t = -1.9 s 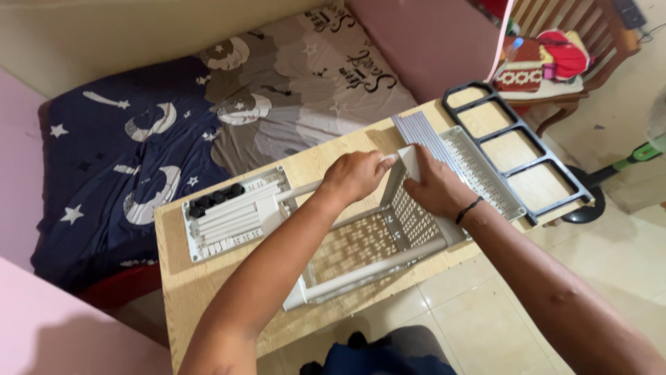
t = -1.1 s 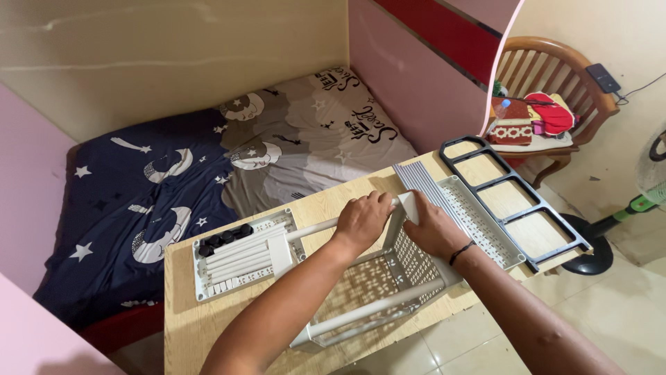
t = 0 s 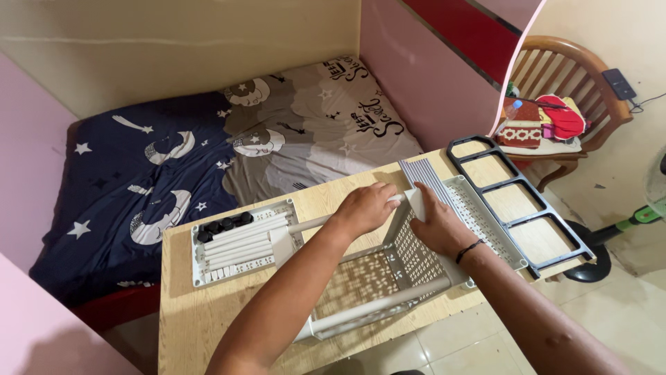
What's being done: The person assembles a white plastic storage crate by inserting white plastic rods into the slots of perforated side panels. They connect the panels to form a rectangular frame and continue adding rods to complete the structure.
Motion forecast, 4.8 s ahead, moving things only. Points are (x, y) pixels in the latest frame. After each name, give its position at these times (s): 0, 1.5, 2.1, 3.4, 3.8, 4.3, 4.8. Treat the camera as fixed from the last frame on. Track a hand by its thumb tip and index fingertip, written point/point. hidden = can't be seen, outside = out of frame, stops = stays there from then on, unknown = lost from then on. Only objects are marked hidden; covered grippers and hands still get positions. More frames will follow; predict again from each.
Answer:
right hand: (416, 222)/(419, 182) (411, 220)/(411, 182) stops

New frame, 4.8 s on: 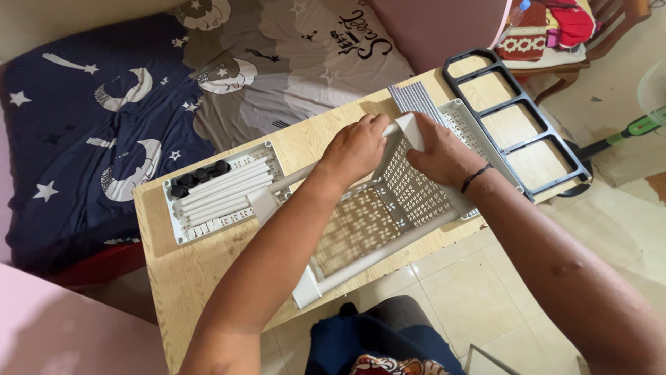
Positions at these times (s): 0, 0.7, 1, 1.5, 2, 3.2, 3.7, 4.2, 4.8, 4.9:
left hand: (386, 138)/(381, 128) (383, 136)/(364, 144) (387, 134)/(370, 151) (379, 142)/(368, 139) (385, 136)/(365, 144) (387, 136)/(367, 142) (390, 137)/(368, 149) (388, 137)/(371, 139) (390, 140)/(369, 148) (390, 142)/(368, 145)

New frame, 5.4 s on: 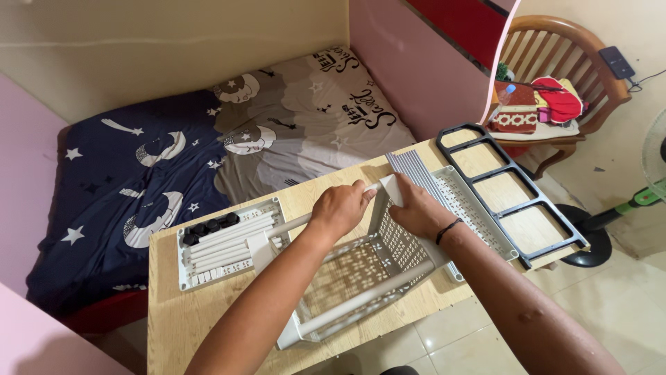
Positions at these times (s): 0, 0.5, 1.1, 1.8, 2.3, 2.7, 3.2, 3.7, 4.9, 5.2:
white plastic rack with perforated panels and rods: (348, 260) (347, 259) (347, 260) (347, 255) (344, 254) (346, 258) (362, 282) (358, 279) (356, 282) (349, 290)
left hand: (373, 189)/(357, 197) (376, 186)/(361, 199) (375, 188)/(362, 190) (376, 194)/(358, 191) (369, 166)/(358, 175) (361, 170)/(351, 187) (414, 244)/(393, 268) (439, 313)/(415, 318) (350, 212)/(342, 206) (351, 208)/(338, 212)
right hand: (393, 210)/(393, 176) (392, 208)/(392, 177) (392, 210)/(395, 173) (391, 208)/(393, 177) (388, 208)/(392, 173) (392, 208)/(395, 171) (431, 272)/(441, 224) (449, 316)/(451, 274) (378, 188)/(380, 186) (373, 189)/(372, 192)

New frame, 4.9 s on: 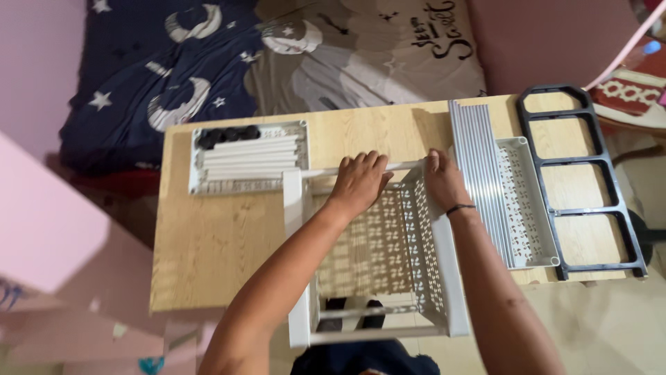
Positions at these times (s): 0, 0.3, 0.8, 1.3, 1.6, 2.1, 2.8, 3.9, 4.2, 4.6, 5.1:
white plastic rack with perforated panels and rods: (373, 248) (364, 256) (366, 253) (360, 248) (360, 250) (362, 246) (361, 250) (358, 250) (359, 250) (366, 246) (368, 245)
left hand: (391, 173)/(382, 163) (393, 170)/(376, 169) (399, 169)/(380, 173) (396, 163)/(380, 161) (400, 162)/(379, 171) (399, 165)/(389, 161) (409, 159)/(386, 170) (409, 158)/(390, 161) (408, 158)/(392, 161) (411, 164)/(397, 157) (414, 159)/(399, 162)
right hand: (431, 153)/(433, 150) (426, 153)/(423, 156) (423, 156)/(423, 157) (422, 151)/(422, 156) (420, 152)/(421, 155) (424, 148)/(420, 152) (423, 150)/(424, 154) (426, 146)/(425, 150) (425, 148)/(425, 150) (427, 147)/(426, 150) (431, 148)/(428, 161)

